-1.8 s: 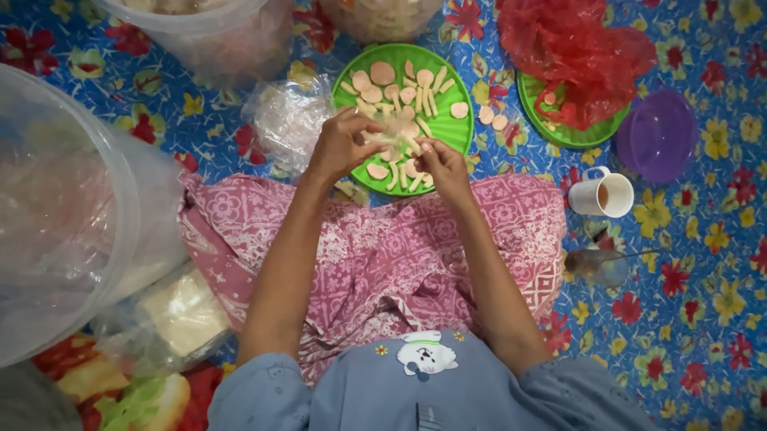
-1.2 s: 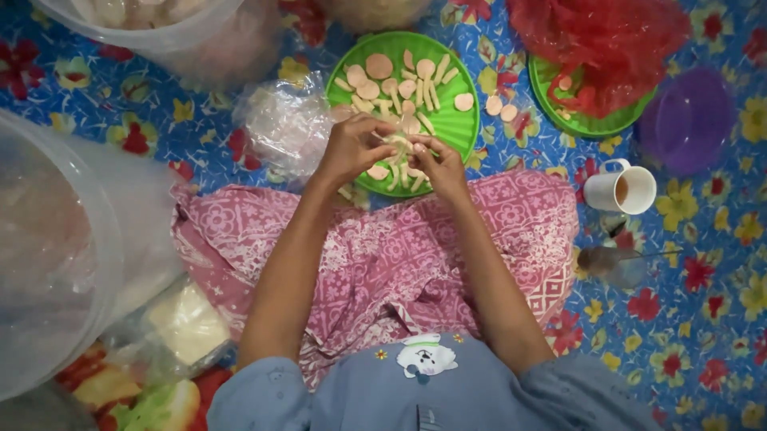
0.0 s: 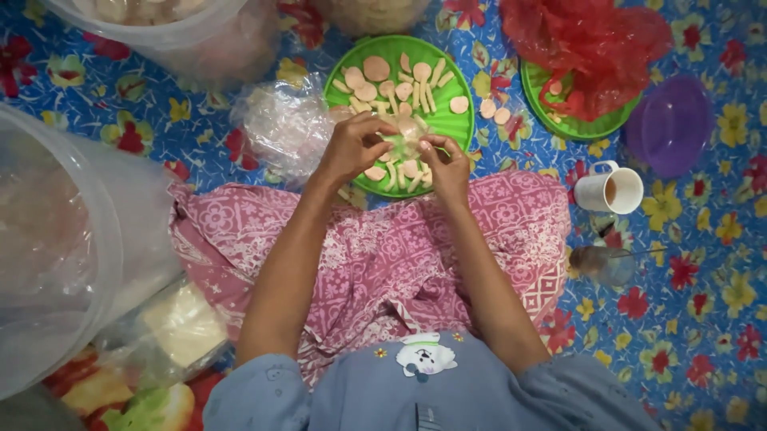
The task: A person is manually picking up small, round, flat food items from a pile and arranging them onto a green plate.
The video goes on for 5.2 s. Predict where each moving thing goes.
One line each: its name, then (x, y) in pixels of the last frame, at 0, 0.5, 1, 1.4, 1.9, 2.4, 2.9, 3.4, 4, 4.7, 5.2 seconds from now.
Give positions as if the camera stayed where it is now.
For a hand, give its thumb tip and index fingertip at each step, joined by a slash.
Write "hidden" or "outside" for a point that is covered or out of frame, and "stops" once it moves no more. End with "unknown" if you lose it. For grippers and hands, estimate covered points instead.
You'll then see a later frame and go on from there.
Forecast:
small clear plastic bag of snacks: (405, 139) (407, 145) (405, 146) (409, 135) (400, 126) (319, 76) (330, 82) (341, 88) (391, 126) (403, 138) (404, 147)
pale yellow snack sticks: hidden hidden hidden hidden hidden hidden hidden (384, 117) (403, 139) hidden hidden
left hand: (392, 148)/(396, 132) (394, 163)/(397, 144) (396, 156)/(396, 134) (401, 161)/(401, 139) (388, 141)/(393, 124) (322, 92)/(310, 62) (330, 93)/(323, 68) (339, 104)/(335, 80) (380, 146)/(381, 119) (385, 146)/(391, 124) (388, 147)/(395, 127)
right hand: (423, 145)/(425, 139) (426, 154)/(428, 150) (431, 154)/(429, 154) (431, 150)/(429, 150) (422, 143)/(423, 138) (389, 118)/(385, 109) (362, 125)/(370, 114) (390, 130)/(390, 121) (409, 145)/(411, 135) (422, 147)/(424, 145) (423, 153)/(424, 152)

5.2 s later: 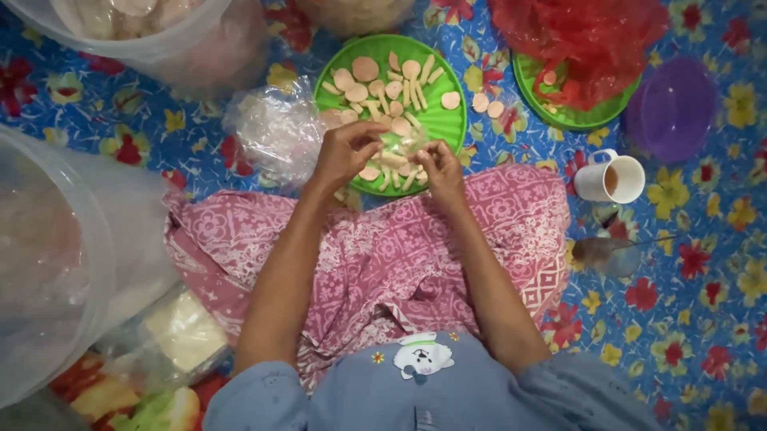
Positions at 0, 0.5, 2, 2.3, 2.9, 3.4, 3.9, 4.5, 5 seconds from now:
small clear plastic bag of snacks: (399, 147) (407, 148) (388, 174) (388, 174) (389, 170) (476, 100) (496, 100) stops
left hand: (382, 149)/(388, 128) (400, 168)/(406, 135) (385, 168)/(385, 145) (389, 172)/(386, 158) (386, 154)/(376, 157) (327, 95)/(331, 91) (295, 109)/(288, 88) (288, 138)/(285, 106) (310, 140)/(302, 124)
right hand: (419, 152)/(421, 151) (424, 148)/(425, 145) (398, 176)/(399, 173) (398, 175)/(399, 173) (403, 168)/(405, 170) (493, 115)/(495, 122) (495, 122)/(527, 112) (438, 155)/(443, 139) (431, 159)/(434, 147)

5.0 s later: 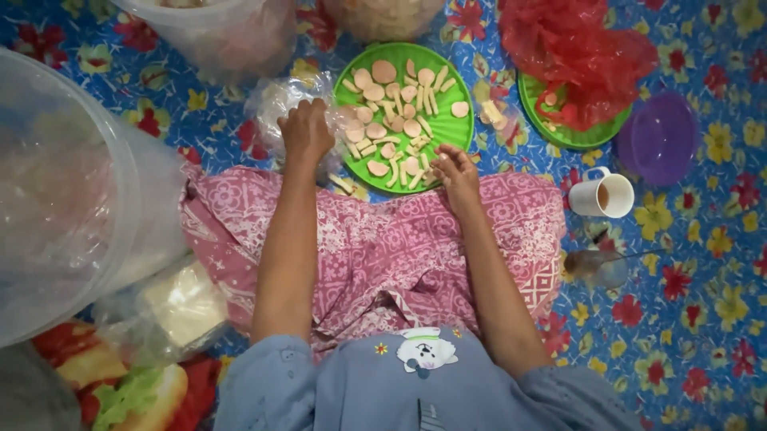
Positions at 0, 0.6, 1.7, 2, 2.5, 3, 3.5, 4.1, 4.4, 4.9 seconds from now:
small clear plastic bag of snacks: hidden (400, 138) (415, 134) (416, 141) (415, 164) (418, 164) (412, 166) (414, 161) (412, 140) (399, 110)
left hand: (327, 128)/(322, 112) (400, 141)/(401, 104) (400, 120)/(401, 112) (405, 131)/(406, 120) (418, 157)/(412, 155) (413, 167)/(406, 163) (402, 157)/(410, 149) (416, 167)/(421, 145) (403, 143)/(405, 130) (394, 121)/(396, 106)
right hand: (440, 155)/(444, 145) (431, 157)/(424, 149) (432, 150)/(431, 148) (432, 149)/(432, 149) (412, 164)/(417, 161) (421, 163)/(426, 162) (426, 166)/(420, 158) (424, 169)/(418, 160) (427, 158)/(423, 148) (419, 131)/(420, 116)

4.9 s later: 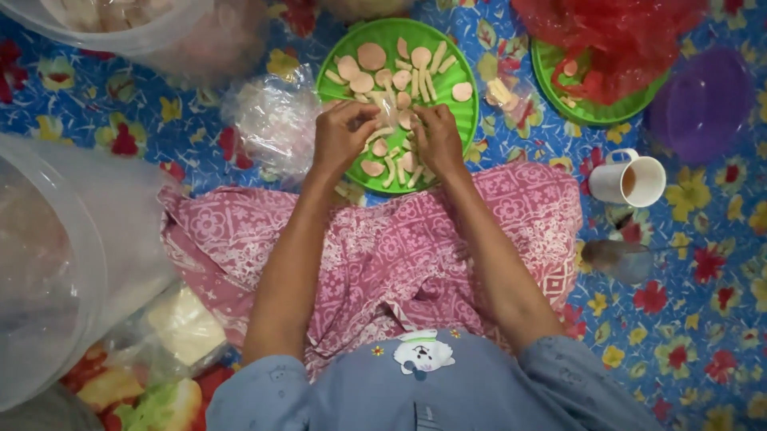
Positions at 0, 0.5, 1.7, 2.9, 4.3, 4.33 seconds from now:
small clear plastic bag of snacks: (383, 114) (387, 117) (401, 162) (386, 122) (403, 154) (403, 154)
left hand: (380, 126)/(379, 110) (381, 129)/(385, 113) (393, 169)/(398, 152) (384, 133)/(389, 115) (389, 163)/(398, 145) (389, 163)/(397, 145)
right hand: (413, 127)/(413, 109) (406, 131)/(418, 123) (408, 166)/(413, 151) (411, 162)/(414, 149) (423, 153)/(424, 145) (423, 153)/(425, 145)

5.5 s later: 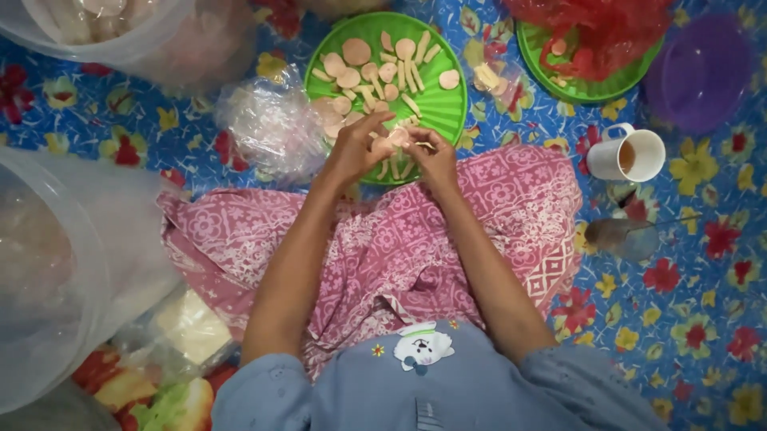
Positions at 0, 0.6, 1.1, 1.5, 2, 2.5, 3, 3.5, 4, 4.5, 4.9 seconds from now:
small clear plastic bag of snacks: (394, 141) (391, 139) (388, 156) (385, 157) (382, 167) (383, 166) (481, 68) (487, 71) stops
small clear plastic bag: hidden hidden hidden hidden hidden hidden hidden hidden hidden (345, 104) (383, 115)
left hand: (389, 154)/(394, 116) (395, 145)/(395, 120) (391, 142)/(390, 135) (387, 141)/(386, 134) (381, 148)/(377, 148) (379, 139)/(374, 148) (284, 100)/(285, 88) (305, 132)/(289, 102) (304, 123)/(301, 120) (327, 109)/(321, 101) (375, 135)/(366, 124)
right hand: (403, 145)/(411, 129) (405, 141)/(405, 131) (400, 148)/(394, 140) (398, 153)/(402, 149) (394, 167)/(396, 162) (397, 162)/(399, 163) (494, 94)/(500, 82) (482, 107)/(485, 97) (479, 105)/(484, 97) (430, 134)/(435, 121) (387, 141)/(389, 135)

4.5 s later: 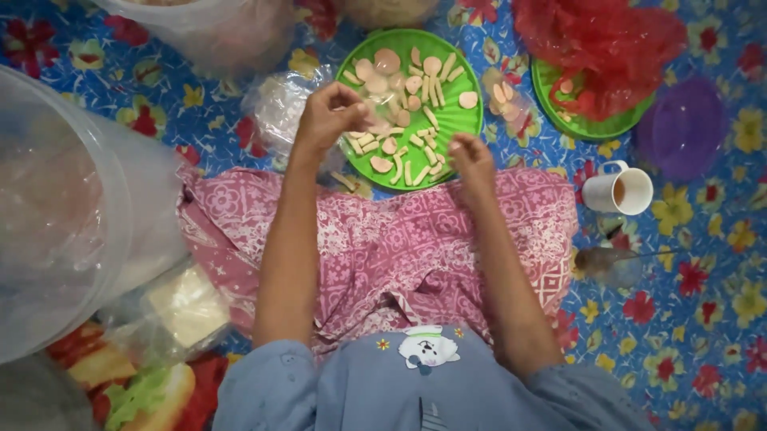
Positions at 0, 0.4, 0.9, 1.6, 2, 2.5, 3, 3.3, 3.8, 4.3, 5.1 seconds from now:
small clear plastic bag: (381, 105) (412, 121) (409, 143) (412, 139) (413, 147) (415, 163) (416, 166) (415, 165) (410, 182) (414, 160) (420, 157)
left hand: (364, 107)/(358, 100) (404, 138)/(396, 128) (393, 140)/(389, 114) (392, 139)/(391, 119) (390, 138)/(393, 116) (415, 156)/(412, 154) (411, 160)/(410, 157) (407, 166)/(404, 165) (414, 176)/(405, 173) (401, 156)/(409, 144) (414, 161)/(417, 143)
right hand: (453, 145)/(458, 135) (412, 147)/(414, 142) (426, 160)/(426, 157) (431, 165)/(436, 154) (429, 155)/(430, 152) (414, 161)/(420, 158) (420, 161)/(422, 161) (425, 162)/(426, 162) (415, 179)/(411, 180) (427, 170)/(420, 166) (421, 164)/(420, 150)

